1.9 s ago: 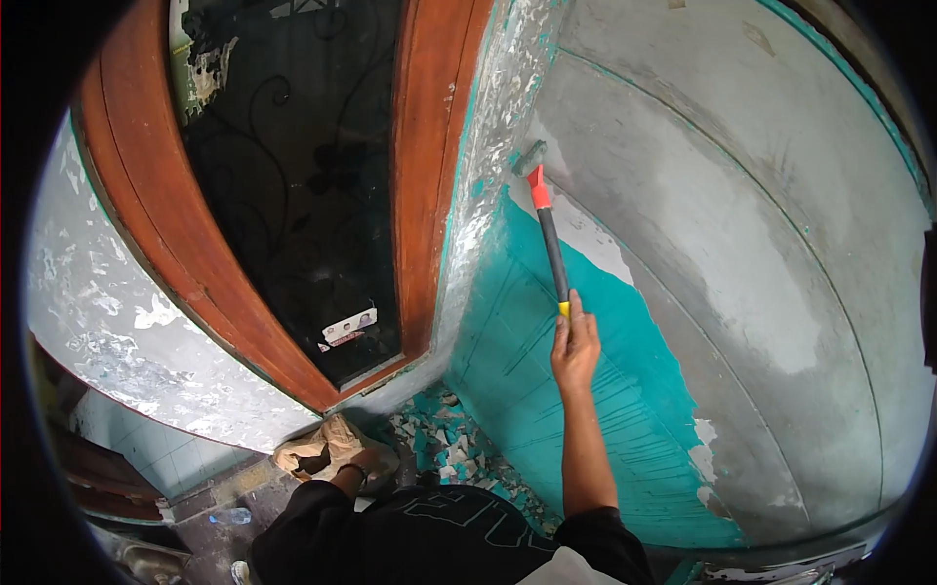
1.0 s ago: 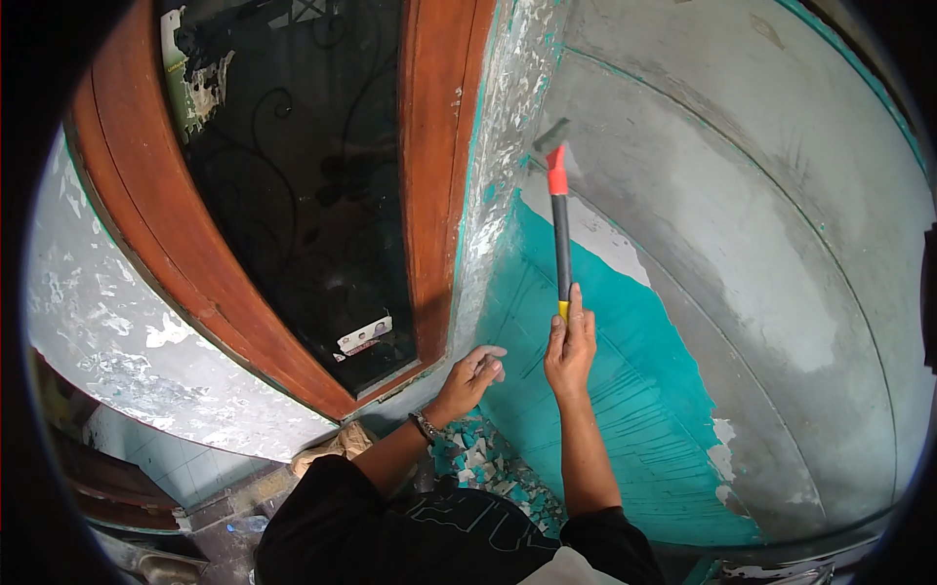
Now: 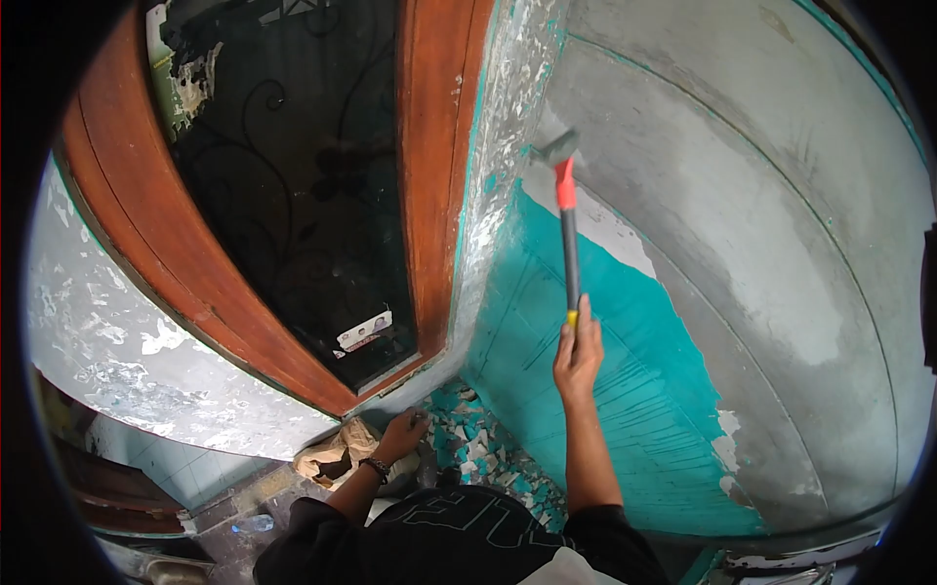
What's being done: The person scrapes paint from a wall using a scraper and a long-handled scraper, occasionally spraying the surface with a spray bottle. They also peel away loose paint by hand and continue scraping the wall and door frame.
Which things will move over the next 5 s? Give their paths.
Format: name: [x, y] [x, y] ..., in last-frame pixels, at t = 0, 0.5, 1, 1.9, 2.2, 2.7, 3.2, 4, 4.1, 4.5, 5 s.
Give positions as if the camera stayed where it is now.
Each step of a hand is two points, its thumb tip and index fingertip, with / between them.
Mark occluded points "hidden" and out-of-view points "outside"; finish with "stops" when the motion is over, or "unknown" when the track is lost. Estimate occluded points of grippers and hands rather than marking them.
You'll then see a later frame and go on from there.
long-handled scraper with red neck: [570, 237] [557, 320] [682, 461] [772, 454] [764, 470] [763, 456] [730, 432] [761, 476] [777, 472] [783, 471] [771, 469]
left hand: [424, 421]/[422, 414] [464, 424]/[463, 414] [652, 486]/[679, 472] [777, 456]/[775, 451] [780, 477]/[768, 469] [770, 462]/[767, 453] [742, 436]/[740, 429] [774, 488]/[765, 477] [790, 494]/[783, 480] [792, 486]/[791, 474] [778, 479]/[781, 468]
right hand: [565, 326]/[582, 295] [572, 397]/[585, 372] [692, 534]/[700, 523] [850, 488]/[829, 499] [828, 532]/[807, 536] [831, 517]/[808, 519] [814, 475]/[791, 480] [822, 540]/[801, 546] [842, 539]/[821, 545] [851, 529]/[831, 535] [841, 520]/[821, 527]

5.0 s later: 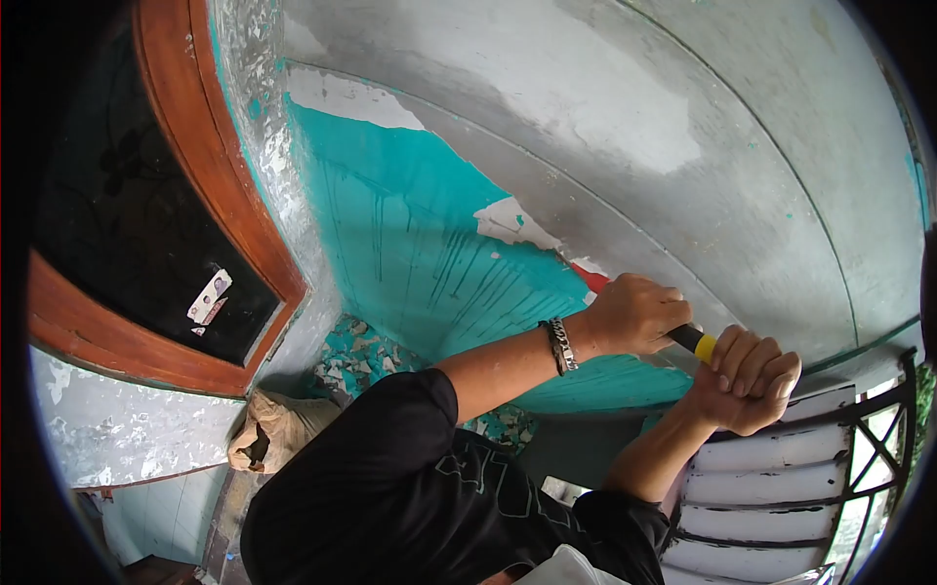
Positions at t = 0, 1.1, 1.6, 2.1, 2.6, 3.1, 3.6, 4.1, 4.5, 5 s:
long-handled scraper with red neck: [653, 314] [615, 280] [636, 300] [610, 280] [591, 294] [534, 323] [506, 315] [492, 310] [510, 283] [514, 302]
left hand: [677, 327]/[674, 312] [653, 291]/[633, 282] [672, 316]/[653, 303] [640, 296]/[638, 285] [618, 320]/[614, 318] [533, 327]/[526, 285] [529, 302]/[523, 296] [524, 299]/[514, 286] [537, 272]/[529, 264] [529, 276]/[530, 283]
right hand: [790, 377]/[760, 389] [772, 330]/[743, 342] [788, 378]/[754, 388] [765, 330]/[734, 347] [679, 390]/[679, 367] [521, 388]/[519, 376] [474, 367]/[470, 360] [459, 349]/[453, 341] [477, 329]/[473, 321] [492, 359]/[501, 345]

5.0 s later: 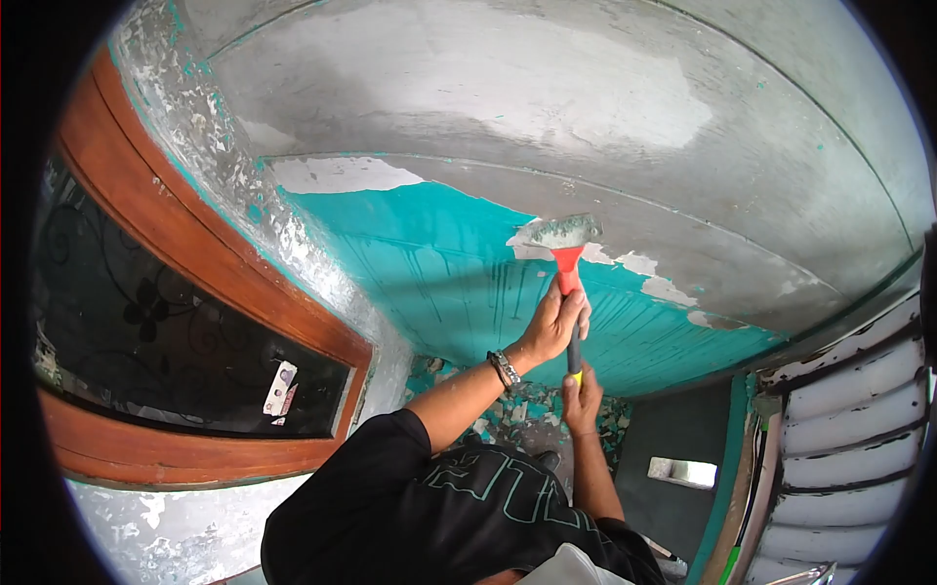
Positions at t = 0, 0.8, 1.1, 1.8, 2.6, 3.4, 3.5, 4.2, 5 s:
long-handled scraper with red neck: [572, 314] [625, 287] [587, 285] [596, 290] [556, 278] [569, 262] [557, 257] [533, 245] [548, 240]
small curled strip of peeled paint: hidden hidden [453, 226] [453, 226] [453, 226] [435, 226] [432, 224] [385, 260] hidden
left hand: [579, 290]/[582, 294] [590, 260]/[620, 268] [539, 256]/[573, 258] [567, 264]/[597, 277] [509, 249]/[546, 253] [452, 223]/[441, 229] [448, 225]/[440, 230] [395, 262]/[393, 268] [557, 278]/[531, 212]
right hand: [567, 374]/[573, 356] [694, 354]/[693, 321] [669, 350]/[664, 313] [666, 376]/[664, 342] [628, 351]/[626, 317] [646, 354]/[642, 323] [643, 353]/[638, 321] [627, 337]/[617, 302] [640, 326]/[632, 294]

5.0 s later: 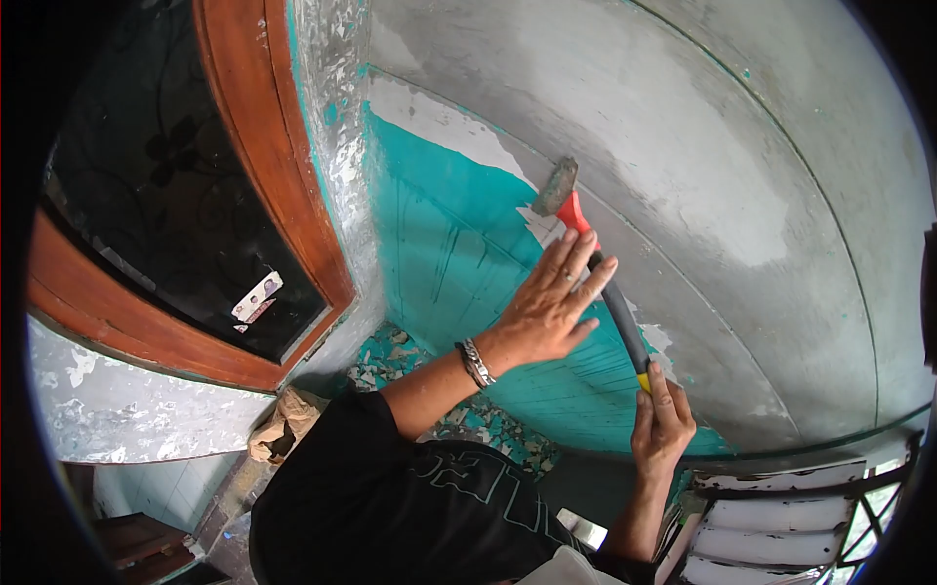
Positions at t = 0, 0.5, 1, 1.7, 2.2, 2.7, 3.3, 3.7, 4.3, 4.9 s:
long-handled scraper with red neck: [608, 285] [617, 292] [613, 295] [640, 312] [625, 292] [637, 287] [593, 222] [547, 192] [592, 216] [458, 174]
large sheet of peeled paint: hidden hidden hidden hidden hidden hidden [462, 196] [462, 196] [474, 205] [449, 214]
left hand: [594, 320]/[611, 256] [601, 340]/[626, 276] unknown
right hand: [645, 391]/[656, 362] [643, 399]/[655, 375] [629, 396]/[642, 376] [675, 410]/[688, 387] [702, 370]/[706, 339] [719, 367]/[726, 333] [693, 265]/[692, 236] [645, 206]/[648, 189] [717, 281]/[722, 247] [556, 175]/[579, 174]

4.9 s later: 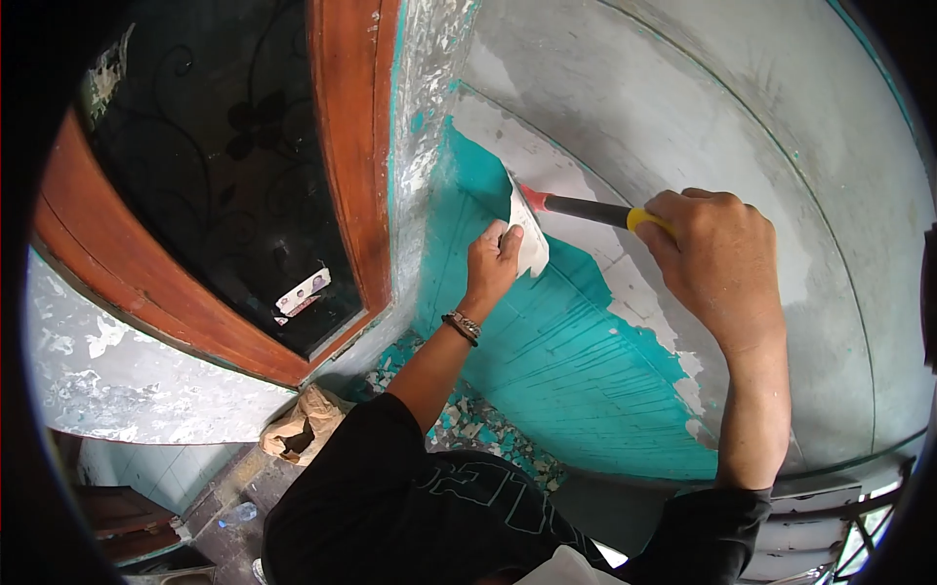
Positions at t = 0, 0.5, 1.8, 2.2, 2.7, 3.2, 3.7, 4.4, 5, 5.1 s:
long-handled scraper with red neck: [578, 209] [566, 181] [645, 455] [702, 462] [712, 461] [705, 459] [700, 453] [695, 453] [676, 447] [684, 454]
large sheet of peeled paint: [527, 237] [501, 230] hidden hidden hidden hidden hidden hidden hidden hidden
left hand: [518, 225]/[506, 243] [491, 237]/[484, 253] [567, 397]/[574, 382] [692, 478]/[704, 460] [711, 479]/[714, 461] [702, 477]/[706, 461] [700, 473]/[701, 457] [693, 473]/[696, 457] [671, 466]/[678, 456] [687, 476]/[706, 471]
right hand: [659, 224]/[676, 226] [641, 197]/[662, 204] [644, 520]/[659, 511] [713, 516]/[729, 503] [724, 512]/[738, 500] [716, 509]/[727, 501] [711, 504]/[721, 495] [704, 504]/[714, 494] [678, 499]/[683, 491] [669, 501]/[667, 495]

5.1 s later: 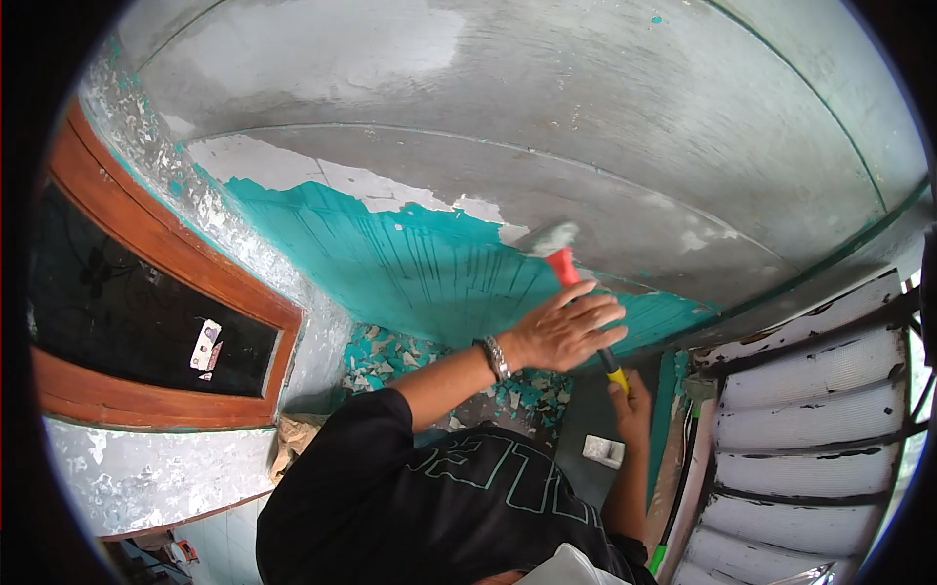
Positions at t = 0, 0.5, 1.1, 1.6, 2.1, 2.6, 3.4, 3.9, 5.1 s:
long-handled scraper with red neck: [589, 316] [500, 305] [498, 297] [500, 296] [506, 296] [514, 301] [545, 309] [543, 295] [566, 316]
left hand: [598, 344]/[616, 329] [502, 319]/[485, 312] [481, 324]/[472, 324] [481, 320]/[472, 320] [486, 324]/[478, 323] [491, 332]/[484, 331] [520, 340]/[510, 341] [528, 327]/[520, 331] [553, 277]/[561, 288]
right hand: [611, 382]/[610, 373] [511, 333]/[505, 321] [514, 274]/[510, 271] [514, 271]/[512, 271] [520, 271]/[517, 271] [522, 277]/[520, 276] [563, 287]/[555, 287] [549, 269]/[547, 265] [582, 370]/[592, 376]

